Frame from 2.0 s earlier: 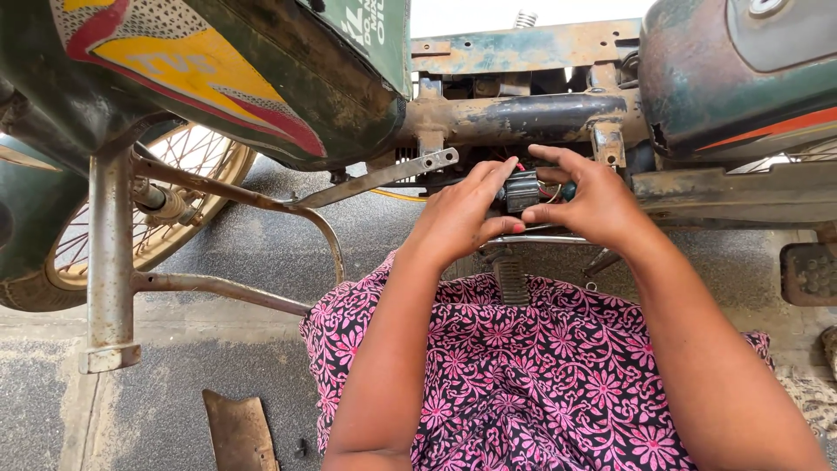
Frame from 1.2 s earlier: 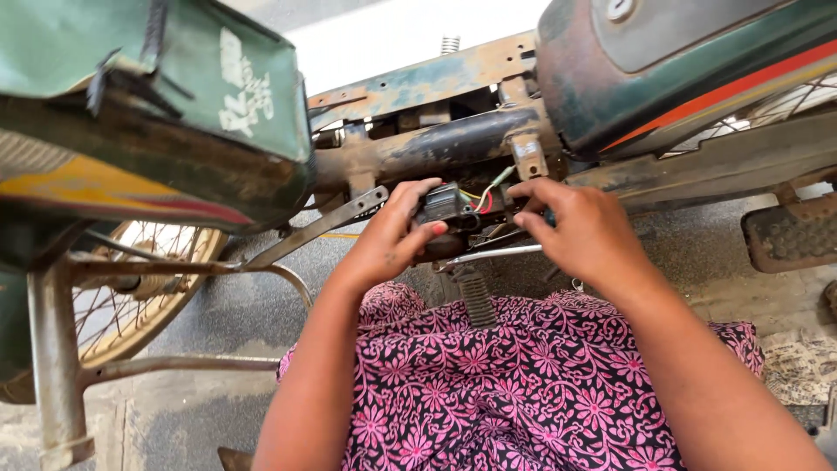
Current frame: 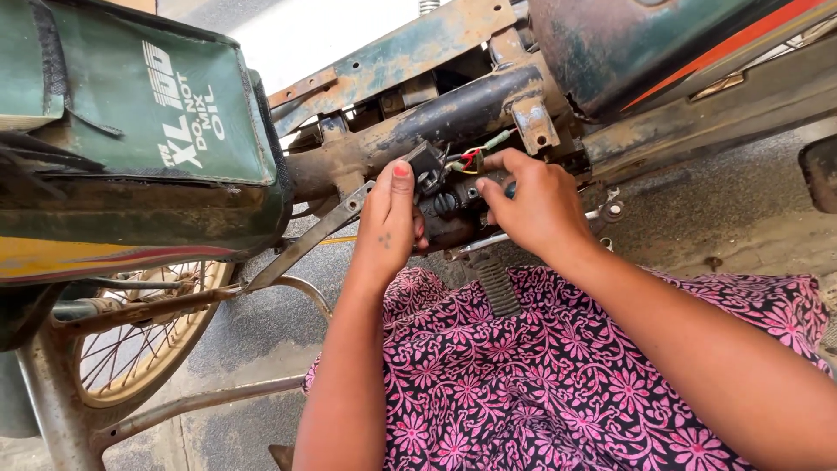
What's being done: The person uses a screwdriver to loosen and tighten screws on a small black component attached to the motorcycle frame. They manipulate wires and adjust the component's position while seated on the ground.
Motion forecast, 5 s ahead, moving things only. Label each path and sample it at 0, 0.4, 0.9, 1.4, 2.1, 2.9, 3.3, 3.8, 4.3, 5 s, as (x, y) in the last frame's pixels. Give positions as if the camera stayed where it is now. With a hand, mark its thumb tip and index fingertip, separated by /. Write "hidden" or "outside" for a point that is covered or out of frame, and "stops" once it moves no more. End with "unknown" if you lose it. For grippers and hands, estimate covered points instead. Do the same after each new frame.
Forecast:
small black finned electrical component with wires: (424, 165) (424, 163) (426, 163) (427, 165) (430, 165) (452, 192) (446, 190) (449, 193) (449, 186) (455, 182)
left hand: (400, 162)/(425, 172) (398, 159)/(425, 166) (398, 157)/(422, 148) (401, 159)/(423, 152) (406, 158)/(423, 152) (439, 188)/(437, 175) (437, 188)/(430, 170) (438, 194)/(430, 172) (445, 196)/(431, 165) (456, 194)/(440, 161)
right hand: (479, 184)/(485, 168) (478, 178)/(484, 174) (478, 180)/(484, 177) (483, 176)/(489, 173) (497, 178)/(500, 166) (505, 209)/(506, 173) (507, 229)/(497, 199) (490, 233)/(482, 192) (499, 222)/(500, 182) (500, 222)/(500, 189)

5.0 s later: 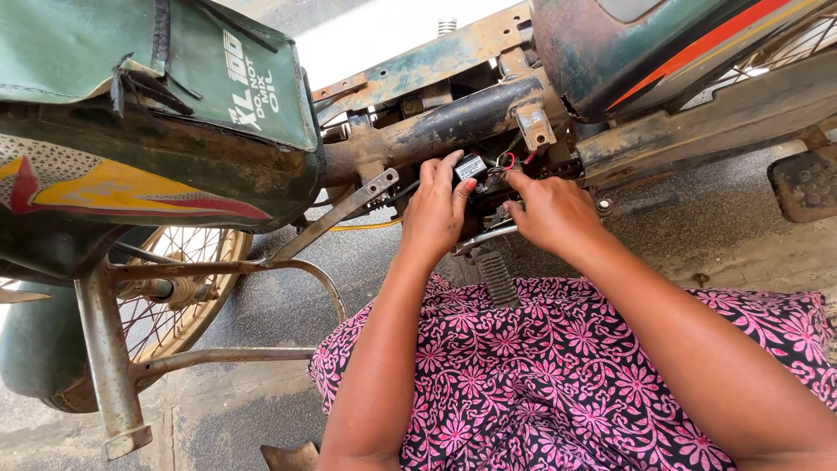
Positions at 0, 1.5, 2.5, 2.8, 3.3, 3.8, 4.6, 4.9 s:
right hand: (507, 208)/(509, 180) (480, 188)/(490, 180) (481, 191)/(491, 181) (480, 190)/(490, 181) (487, 188)/(494, 180) (491, 186)/(497, 178) (484, 171)/(500, 168) (564, 155)/(581, 104)

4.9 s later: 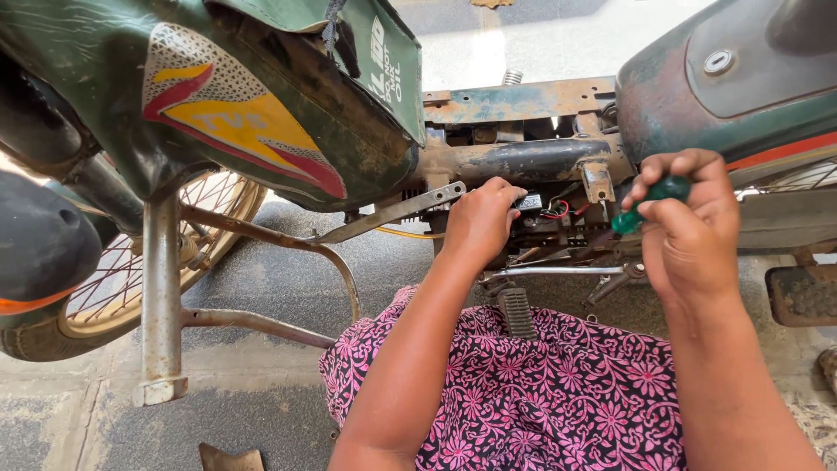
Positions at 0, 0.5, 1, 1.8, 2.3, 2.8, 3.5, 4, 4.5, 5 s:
green-handled screwdriver: (636, 215) (588, 194) (569, 191) (544, 182) (538, 193) (545, 188) (547, 185) (546, 187) stops
right hand: (640, 208)/(670, 169) (594, 183)/(619, 164) (573, 177)/(592, 163) (533, 183)/(557, 149) (540, 185)/(543, 157) (560, 173)/(555, 149) (559, 170)/(568, 142) (563, 172)/(565, 153) (557, 174)/(565, 167) (559, 171)/(579, 172)

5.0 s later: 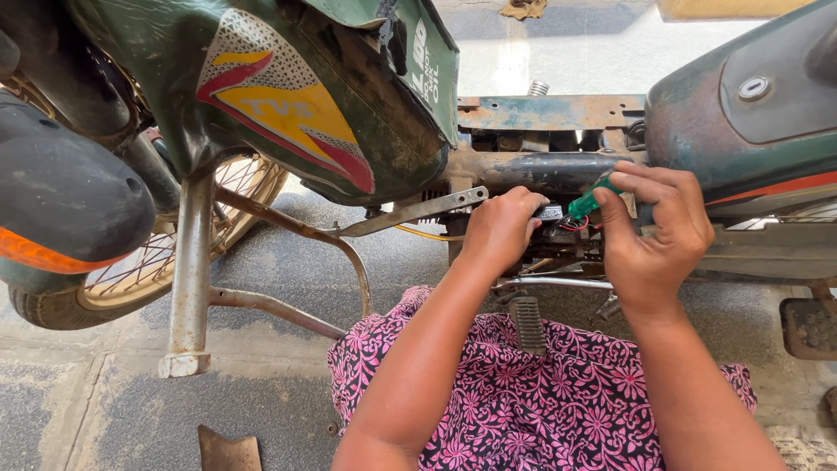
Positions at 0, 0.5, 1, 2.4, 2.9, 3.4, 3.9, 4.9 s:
right hand: (597, 184)/(619, 186) (598, 187)/(623, 188) (581, 195)/(615, 197) (592, 194)/(596, 186) (602, 195)/(603, 187) (598, 193)/(607, 193) (600, 191)/(615, 193) (581, 181)/(600, 169)

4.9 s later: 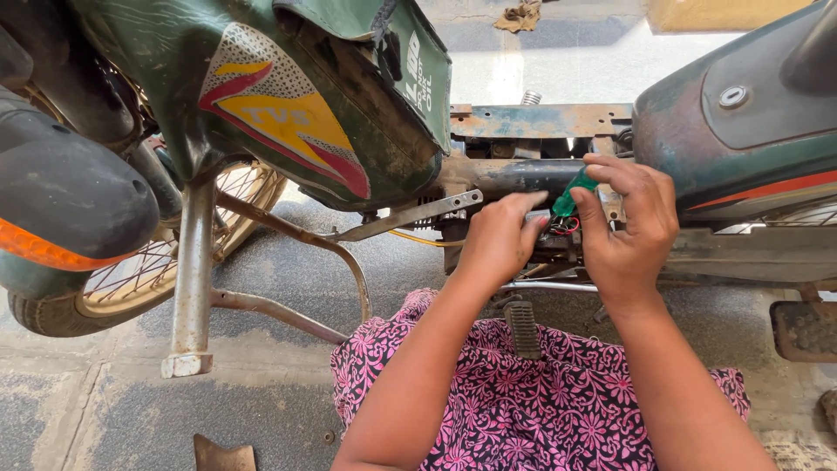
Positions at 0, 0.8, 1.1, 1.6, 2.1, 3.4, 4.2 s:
left hand: (542, 219)/(544, 192) (513, 233)/(525, 206) (512, 233)/(524, 209) (522, 231)/(519, 225) (528, 230)/(517, 228) stops
right hand: (573, 186)/(590, 174) (563, 188)/(577, 171) (569, 181)/(595, 170) (555, 194)/(579, 173) (572, 184)/(592, 165) (563, 196)/(575, 177) (569, 191)/(567, 183)

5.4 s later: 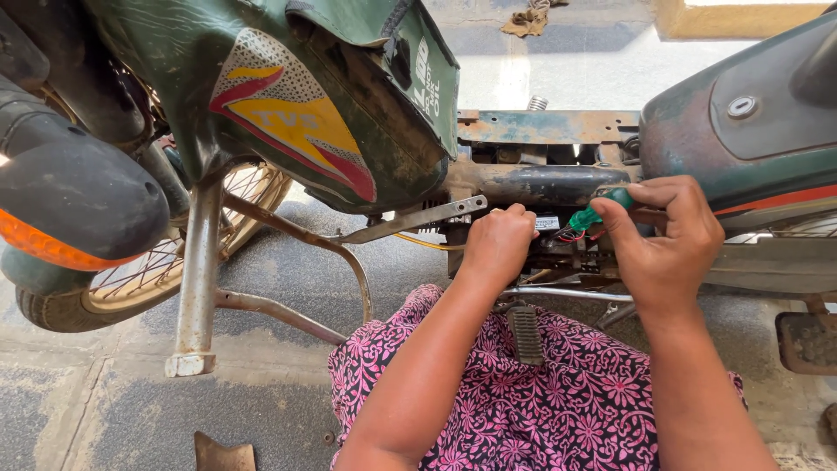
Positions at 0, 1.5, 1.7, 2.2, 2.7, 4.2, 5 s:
left hand: (536, 232)/(524, 229) (536, 234)/(525, 229) (537, 234)/(525, 230) (537, 234)/(525, 229) (537, 235)/(526, 226) (587, 228)/(580, 197) (589, 220)/(583, 192)
right hand: (596, 198)/(625, 188) (591, 198)/(624, 192) (599, 202)/(600, 177) (585, 213)/(592, 185) (597, 196)/(642, 208) (581, 200)/(636, 206) (594, 192)/(630, 190)

